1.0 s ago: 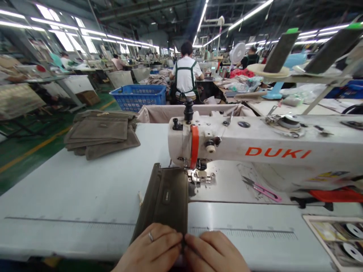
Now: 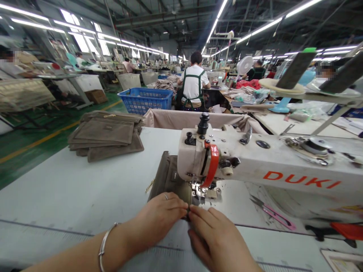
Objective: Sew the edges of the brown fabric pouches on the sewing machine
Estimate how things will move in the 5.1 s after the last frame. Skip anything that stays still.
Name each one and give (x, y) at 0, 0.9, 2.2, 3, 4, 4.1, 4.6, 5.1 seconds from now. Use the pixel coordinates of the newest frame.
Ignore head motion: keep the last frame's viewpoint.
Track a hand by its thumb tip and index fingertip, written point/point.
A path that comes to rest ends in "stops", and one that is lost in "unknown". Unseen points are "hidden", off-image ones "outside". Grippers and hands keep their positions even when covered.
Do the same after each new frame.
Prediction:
brown fabric pouch: (169, 181) (169, 164) (158, 209) (159, 195) (163, 176) (161, 181) (160, 176) (161, 173)
left hand: (181, 215)/(191, 216) (185, 186)/(192, 189) (175, 242)/(190, 222) (185, 222)/(194, 210) (186, 201)/(191, 199) (188, 201)/(193, 200) (190, 197)/(192, 199) (187, 190)/(192, 191)
right hand: (195, 229)/(187, 215) (198, 206)/(191, 195) (202, 222)/(191, 220) (203, 212)/(190, 200) (205, 200)/(206, 208) (203, 204)/(197, 206) (199, 203)/(194, 206) (199, 197)/(194, 195)

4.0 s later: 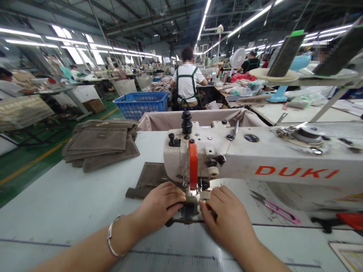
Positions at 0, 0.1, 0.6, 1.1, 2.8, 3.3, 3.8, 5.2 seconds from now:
brown fabric pouch: (158, 180) (156, 185) (155, 181) (156, 176) (95, 263) hidden hidden hidden
brown fabric pouch: (99, 138) (99, 138) (99, 138) (99, 138) (99, 138) (99, 138) (91, 139) outside
left hand: (183, 203)/(188, 201) (186, 203)/(190, 202) (187, 199)/(190, 201) (185, 191)/(190, 192) outside/(118, 269) (63, 191)/(72, 188) (104, 129)/(106, 132) (144, 258)/(151, 238)
right hand: (203, 201)/(204, 209) (200, 205)/(195, 208) (197, 205)/(192, 207) (197, 198)/(191, 197) unknown

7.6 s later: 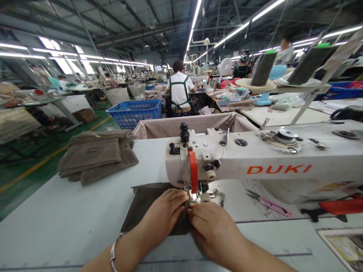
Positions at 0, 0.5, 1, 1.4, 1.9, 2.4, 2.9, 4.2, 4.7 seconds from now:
brown fabric pouch: (156, 209) (158, 209) (158, 207) (157, 208) (157, 207) (157, 199) (160, 197) (159, 196) (159, 181)
left hand: (182, 206)/(191, 200) (185, 234)/(190, 204) (179, 232)/(193, 217) (177, 215)/(190, 206) (185, 222)/(196, 212) (187, 217)/(195, 207) (187, 218)/(193, 216) (185, 217)/(192, 217) (185, 196)/(188, 199)
right hand: (194, 224)/(187, 224) (217, 228)/(195, 221) (204, 214)/(203, 215) (195, 231)/(188, 227) (193, 233)/(192, 237) (193, 229)/(188, 229) (198, 225)/(192, 225) (201, 223)/(189, 218) (198, 214)/(189, 202)

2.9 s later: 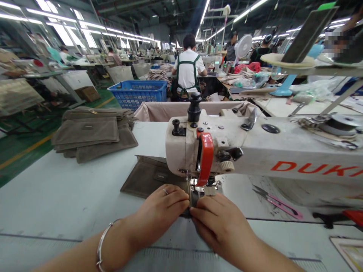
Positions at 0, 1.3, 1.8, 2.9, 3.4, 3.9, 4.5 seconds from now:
brown fabric pouch: (158, 183) (157, 182) (158, 167) (163, 226) (159, 229) (161, 228) (162, 233)
left hand: (185, 208)/(192, 207) (184, 206)/(191, 207) (185, 185)/(188, 188) (175, 197)/(184, 191) (156, 200)/(156, 197) outside outside
right hand: (197, 217)/(191, 215) (201, 215)/(187, 208) (198, 204)/(189, 192) (200, 207)/(189, 193) (191, 210)/(193, 198) outside outside

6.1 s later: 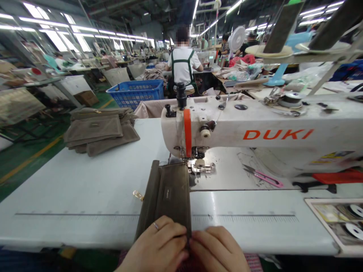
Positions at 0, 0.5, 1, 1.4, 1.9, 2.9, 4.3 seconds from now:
brown fabric pouch: (166, 202) (167, 190) (167, 179) (167, 168) (166, 156) (153, 177) (157, 178)
left hand: (185, 246)/(191, 245) (185, 219)/(192, 203) (179, 208)/(187, 210) (179, 196)/(188, 194) (179, 177)/(187, 176) (181, 179)/(185, 172) (182, 196)/(190, 187)

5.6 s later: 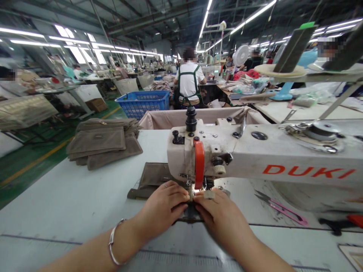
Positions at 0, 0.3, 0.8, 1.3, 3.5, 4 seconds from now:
left hand: (190, 202)/(193, 200) (189, 200)/(192, 199) (190, 191)/(192, 193) (189, 190)/(191, 192) (75, 182)/(87, 173) (101, 146)/(99, 141)
right hand: (201, 206)/(194, 203) (199, 205)/(193, 204) (200, 198)/(194, 195) (200, 196)/(194, 193) unknown

